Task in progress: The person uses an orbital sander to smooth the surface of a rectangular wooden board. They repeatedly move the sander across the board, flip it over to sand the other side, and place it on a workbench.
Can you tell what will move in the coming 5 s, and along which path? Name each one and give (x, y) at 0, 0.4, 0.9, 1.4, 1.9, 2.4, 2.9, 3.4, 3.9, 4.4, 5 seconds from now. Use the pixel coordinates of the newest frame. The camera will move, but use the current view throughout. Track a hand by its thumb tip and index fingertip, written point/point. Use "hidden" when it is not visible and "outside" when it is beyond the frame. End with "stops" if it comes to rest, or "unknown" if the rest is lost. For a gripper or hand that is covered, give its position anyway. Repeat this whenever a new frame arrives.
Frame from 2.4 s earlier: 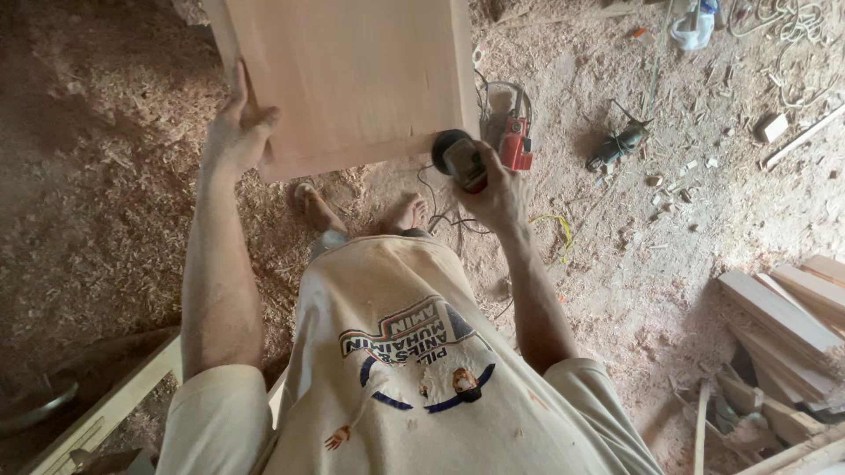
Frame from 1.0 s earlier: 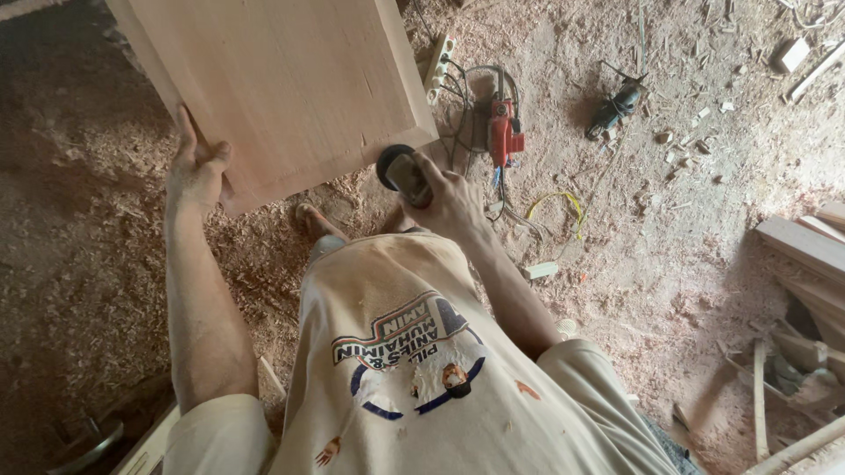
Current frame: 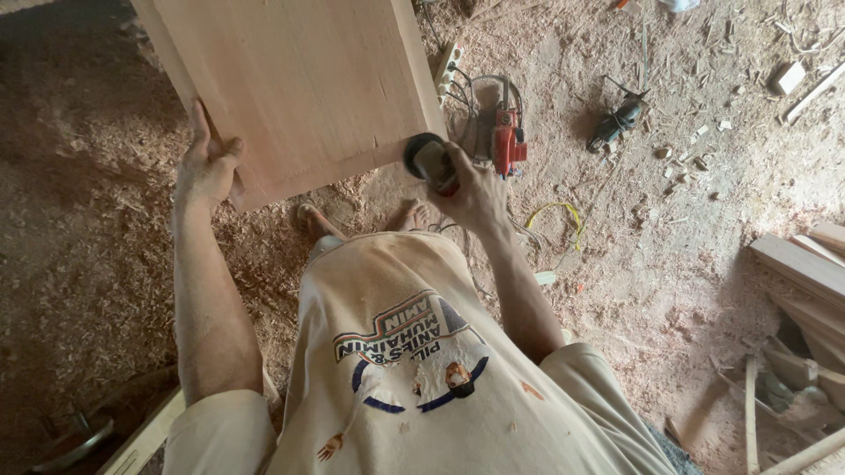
rectangular beveled wooden panel: (293, 79) (295, 81) (301, 85) (295, 85) (304, 83) (303, 85) (302, 83) (309, 76) (305, 52) (245, 62) outside
handheld disc sander: (434, 164) (456, 167) (399, 179) (336, 193) (278, 214) (282, 227) (277, 220) (333, 196) (510, 168) (558, 159) (558, 146)
left hand: (240, 142)/(187, 104) (244, 142)/(190, 103) (251, 140)/(197, 101) (257, 137)/(203, 93) (271, 134)/(221, 93) (274, 136)/(232, 95) (277, 137)/(234, 96) (268, 136)/(227, 91) (213, 107)/(213, 110) (244, 187)/(257, 184) (355, 58)/(376, 58)
right hand: (434, 187)/(449, 145) (453, 189)/(474, 149) (398, 202)/(403, 158) (341, 220)/(341, 168) (291, 235)/(280, 186) (297, 245)/(286, 203) (290, 244)/(281, 196) (342, 219)/(337, 172) (495, 183)/(529, 154) (542, 169)/(576, 148) (538, 155)/(576, 138)

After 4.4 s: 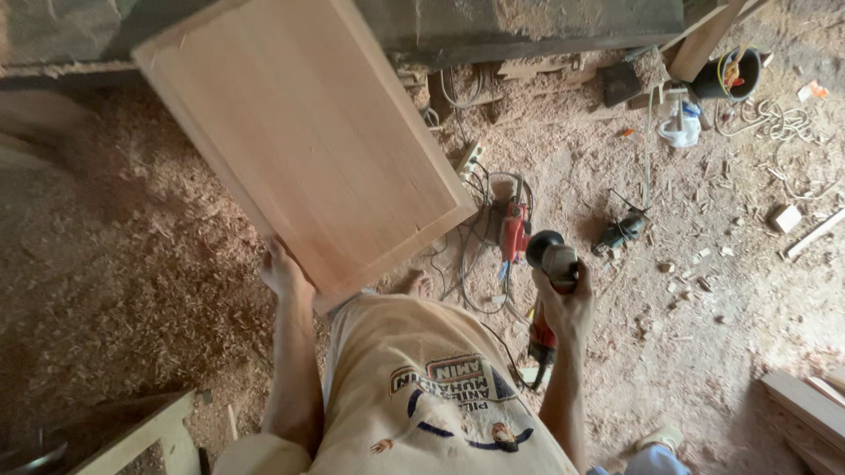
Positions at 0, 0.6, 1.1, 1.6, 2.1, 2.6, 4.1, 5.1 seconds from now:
rectangular beveled wooden panel: (304, 139) (333, 61) (292, 27) (342, 72) (379, 104) (366, 117) (336, 117) (355, 127)
handheld disc sander: (556, 263) (556, 251) (541, 259) (426, 232) (271, 238) (315, 236) (499, 219) (399, 227)
left hand: (271, 235)/(283, 234) (393, 148)/(410, 150) (372, 119)/(394, 127) (148, 167)/(156, 159) (272, 162)/(231, 115) (255, 162)/(218, 119) (214, 172)/(170, 139) (240, 165)/(195, 124)
right hand: (540, 268)/(573, 256) (537, 255)/(574, 247) (522, 265)/(559, 258) (408, 247)/(446, 217) (271, 265)/(283, 213) (313, 260)/(327, 213) (495, 236)/(519, 206) (395, 247)/(409, 207)

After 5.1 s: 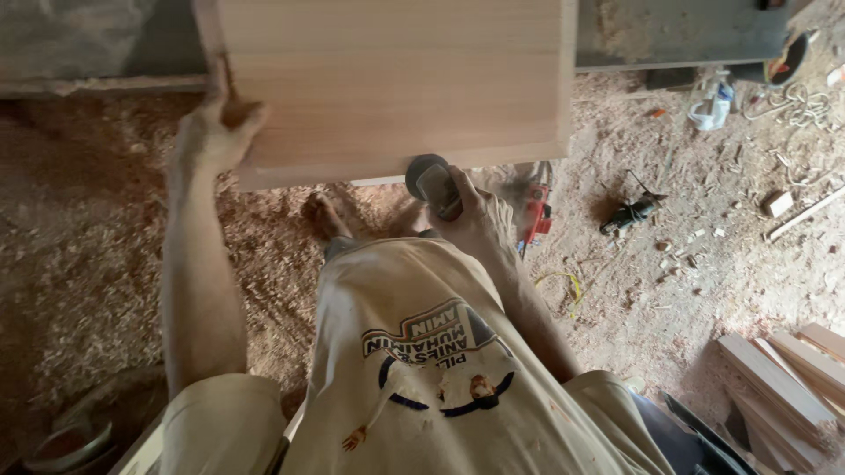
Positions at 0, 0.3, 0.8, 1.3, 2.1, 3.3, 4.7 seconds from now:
rectangular beveled wooden panel: (389, 74) (419, 72) (423, 69) (438, 67) (438, 43) (357, 39) (359, 101)
handheld disc sander: (436, 186) (375, 191) (296, 199) (321, 202) (400, 192) (562, 189) (282, 217)
left hand: (261, 111)/(209, 62) (289, 106)/(238, 53) (308, 106)/(258, 51) (323, 107)/(278, 47) (295, 77)/(303, 85) (393, 194)/(414, 197) (293, 139)/(259, 95)
right hand: (431, 207)/(449, 165) (370, 216)/(385, 167) (297, 223)/(300, 170) (322, 219)/(332, 178) (388, 211)/(416, 167) (546, 197)/(583, 176) (284, 240)/(294, 192)

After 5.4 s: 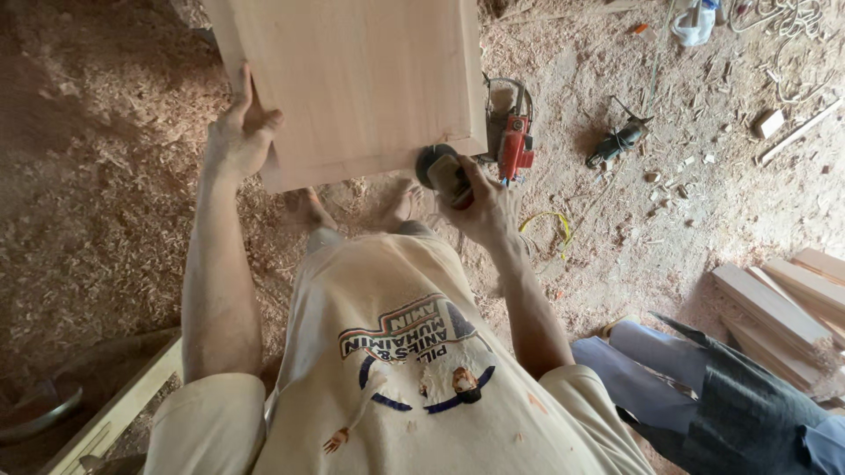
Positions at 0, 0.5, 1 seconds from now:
handheld disc sander: (446, 175) (480, 182) (490, 167)
right hand: (447, 194)/(462, 156) (479, 200)/(494, 169) (488, 185)/(508, 150)

